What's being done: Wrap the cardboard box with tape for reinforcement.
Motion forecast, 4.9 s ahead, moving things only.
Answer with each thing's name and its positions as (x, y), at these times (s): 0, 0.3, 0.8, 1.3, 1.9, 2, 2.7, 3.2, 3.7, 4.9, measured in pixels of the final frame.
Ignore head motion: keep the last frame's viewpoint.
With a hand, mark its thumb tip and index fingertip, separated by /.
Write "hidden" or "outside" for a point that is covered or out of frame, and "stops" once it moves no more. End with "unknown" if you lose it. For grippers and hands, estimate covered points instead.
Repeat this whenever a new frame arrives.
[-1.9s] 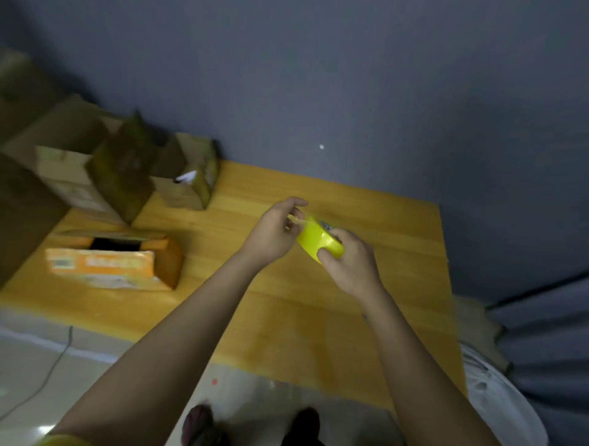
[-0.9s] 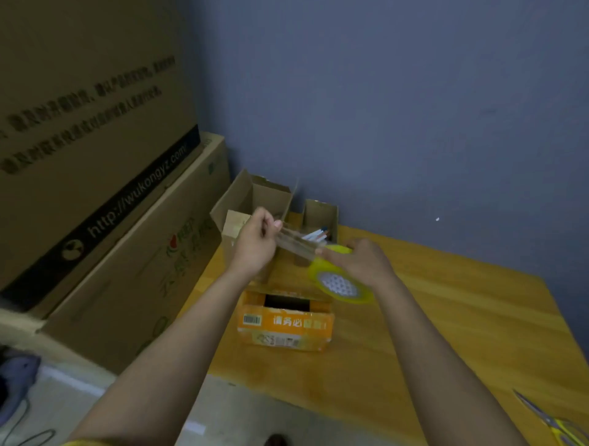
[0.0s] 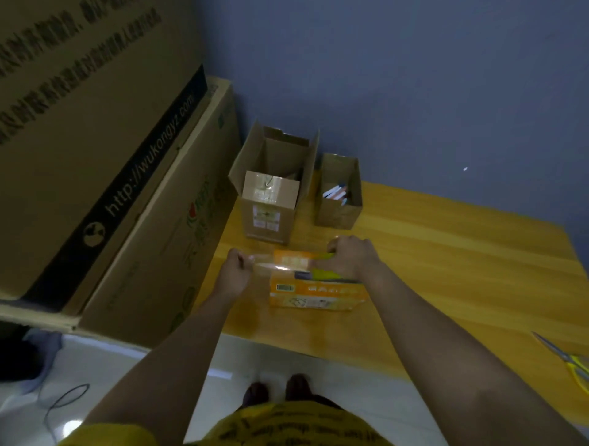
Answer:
yellow tape roll: (331, 269) (335, 256) (361, 255) (345, 264) (330, 265) (329, 265) (329, 267) (333, 266) (345, 257) (394, 289)
orange cardboard box: (315, 285) (315, 285) (315, 285) (315, 285) (315, 285) (315, 285) (312, 283) (316, 283) (328, 285) (326, 276)
left hand: (249, 256)/(244, 264) (250, 242)/(246, 252) (272, 235)/(264, 237) (270, 242)/(264, 246) (248, 262)/(243, 268) (248, 265)/(245, 272) (263, 271)/(262, 277) (266, 268)/(265, 255) (312, 283)/(296, 245) (314, 283)/(296, 245)
right hand: (305, 260)/(327, 249) (305, 235)/(334, 241) (324, 222)/(335, 217) (317, 241)/(332, 238) (297, 254)/(312, 245) (297, 253)/(312, 245) (299, 250)/(313, 244) (302, 250)/(319, 247) (327, 241)/(335, 244) (367, 268)/(394, 283)

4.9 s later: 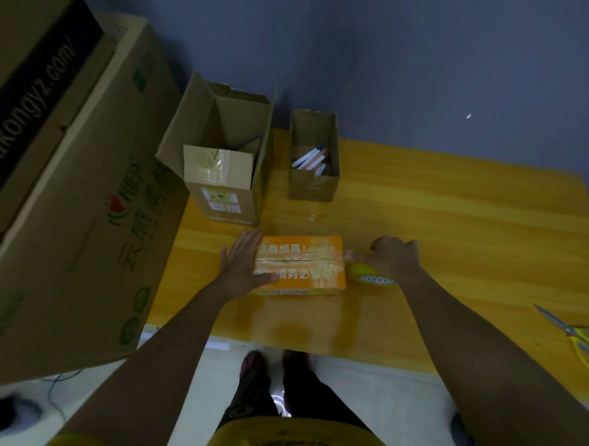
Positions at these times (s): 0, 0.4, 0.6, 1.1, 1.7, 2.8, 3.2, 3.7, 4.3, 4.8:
yellow tape roll: (375, 273) (380, 267) (380, 267) (380, 267) (380, 267) (371, 269) (362, 265) (347, 257) stops
orange cardboard box: (297, 264) (296, 264) (303, 261) (293, 263) (294, 266) (273, 260) (270, 257) (250, 250) stops
yellow-handled scissors: (572, 332) (572, 332) (572, 332) (572, 332) (572, 332) (572, 332) (572, 332) (572, 332) (587, 338) (537, 283)
left hand: (279, 276)/(260, 230) (281, 276)/(260, 230) (280, 271)/(258, 229) (287, 254)/(259, 230) (285, 250)/(281, 226) (307, 245)/(302, 228) (304, 238)/(298, 218) (425, 255)/(432, 239) (570, 319)/(561, 315) (498, 294)/(496, 288)
right hand: (343, 252)/(376, 266) (342, 246)/(346, 221) (268, 260)/(271, 235) (304, 244)/(312, 220) (301, 246)/(307, 226) (360, 251)/(371, 254) (359, 239)/(366, 232) (506, 319)/(507, 308) outside (542, 292)/(543, 290)

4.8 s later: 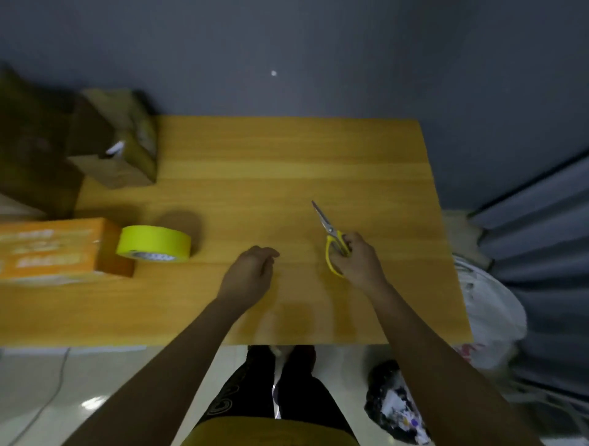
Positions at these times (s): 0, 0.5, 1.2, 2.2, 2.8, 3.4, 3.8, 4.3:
yellow tape roll: (154, 244) (151, 246) (149, 245) (101, 243) stops
orange cardboard box: (60, 250) (73, 253) (105, 253) (99, 253) (122, 262) (124, 263) (122, 266) (126, 269)
yellow-handled scissors: (333, 237) (149, 219) (169, 225) (96, 289) (106, 289) (117, 287) (113, 284) (118, 278)
left hand: (270, 256)/(278, 250) (80, 232)/(82, 217) (103, 244)/(117, 229) (92, 245)/(109, 226) (117, 217)/(139, 214) (133, 219)/(149, 225) (125, 226)/(140, 226) (117, 235)/(143, 218)
right hand: (330, 246)/(338, 243) (125, 234)/(153, 234) (158, 228)/(173, 236) (82, 273)/(81, 300) (89, 276)/(95, 300) (90, 283)/(117, 303) (99, 270)/(98, 295) (103, 266)/(107, 291)

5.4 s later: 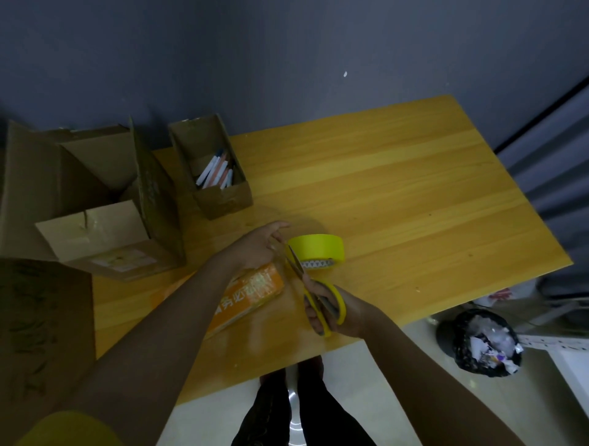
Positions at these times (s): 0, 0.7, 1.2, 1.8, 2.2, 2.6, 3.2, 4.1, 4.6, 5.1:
orange cardboard box: (234, 295) (235, 295) (236, 298) (217, 294) (204, 282) (205, 284) stops
yellow-handled scissors: (312, 290) (314, 286) (324, 290) (323, 288) (318, 301) (319, 307) (316, 310) (303, 293) (331, 312) (342, 300)
left hand: (271, 253)/(287, 227) (277, 254)/(288, 221) (280, 257)/(290, 221) (296, 265)/(266, 229) (274, 293)/(271, 243) (278, 290)/(285, 246) (284, 290)/(295, 245) (283, 289)/(297, 244) (284, 286)/(300, 242) (286, 278)/(301, 242)
right hand: (298, 277)/(306, 306) (300, 274)/(309, 303) (311, 281)/(319, 305) (309, 279)/(314, 302) (305, 295)/(315, 315) (305, 298)/(317, 320) (304, 301)/(313, 323) (286, 283)/(296, 306) (320, 313)/(343, 325) (307, 254)/(311, 222)

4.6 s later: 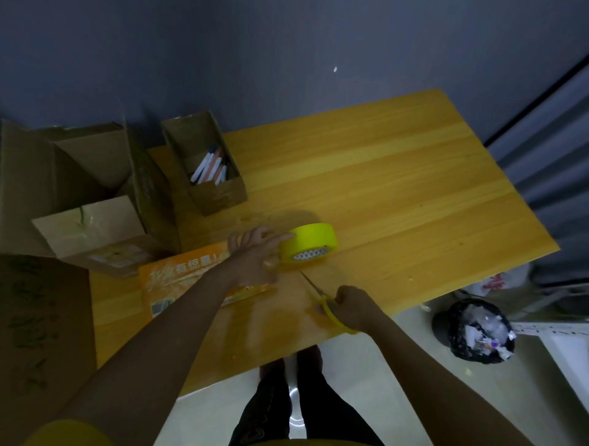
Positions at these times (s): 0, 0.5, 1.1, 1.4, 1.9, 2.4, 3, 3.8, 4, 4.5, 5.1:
yellow tape roll: (308, 243) (300, 244) (366, 198) (360, 191) (360, 191) (360, 191) (360, 191) (359, 184) (361, 173) (341, 156) (263, 125)
orange cardboard box: (203, 280) (202, 279) (206, 279) (210, 276) (218, 278) (217, 276) (222, 280) (226, 285) stops
yellow-handled scissors: (327, 302) (327, 289) stops
left hand: (280, 277)/(294, 234) (282, 269)/(295, 234) (272, 237)/(275, 229) (267, 235)/(275, 230) (263, 242)/(238, 210) (254, 244)/(233, 232) (245, 242)/(223, 230) (352, 182)/(351, 170) (348, 170)/(346, 153) (340, 157)/(323, 145) (241, 128)/(219, 115)
right hand: (316, 303)/(339, 313) (301, 245)/(304, 214) (359, 221)/(364, 197) (332, 212)/(331, 190) (282, 242)/(285, 244) (264, 249)/(263, 232) (276, 247)/(283, 236) (362, 200)/(353, 178) (363, 185)/(360, 170) (354, 174)/(347, 161) (265, 159)/(267, 136)

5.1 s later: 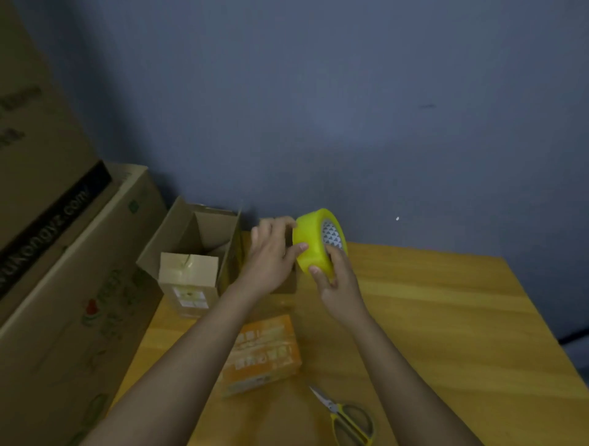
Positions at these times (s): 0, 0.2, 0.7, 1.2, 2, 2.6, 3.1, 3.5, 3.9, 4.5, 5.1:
yellow tape roll: (320, 243) (296, 236) (271, 221) (284, 209) (294, 203) (283, 214) (280, 222) (280, 222) (274, 223) stops
left hand: (303, 241)/(294, 230) (272, 233)/(264, 222) (241, 215)/(235, 205) (254, 203)/(245, 197) (261, 197)/(254, 181) (230, 192)/(232, 200) (239, 202)/(238, 209) (235, 210)/(232, 215) (228, 226)/(223, 224) (233, 229)/(224, 229) (232, 218)/(234, 214)
right hand: (313, 265)/(319, 250) (279, 258)/(288, 247) (245, 247)/(260, 233) (259, 233)/(273, 219) (271, 230)/(284, 217) (257, 245)/(270, 228) (257, 249)/(274, 230) (260, 249)/(273, 229) (250, 253)/(262, 234) (252, 255)/(265, 235) (256, 248)/(267, 230)

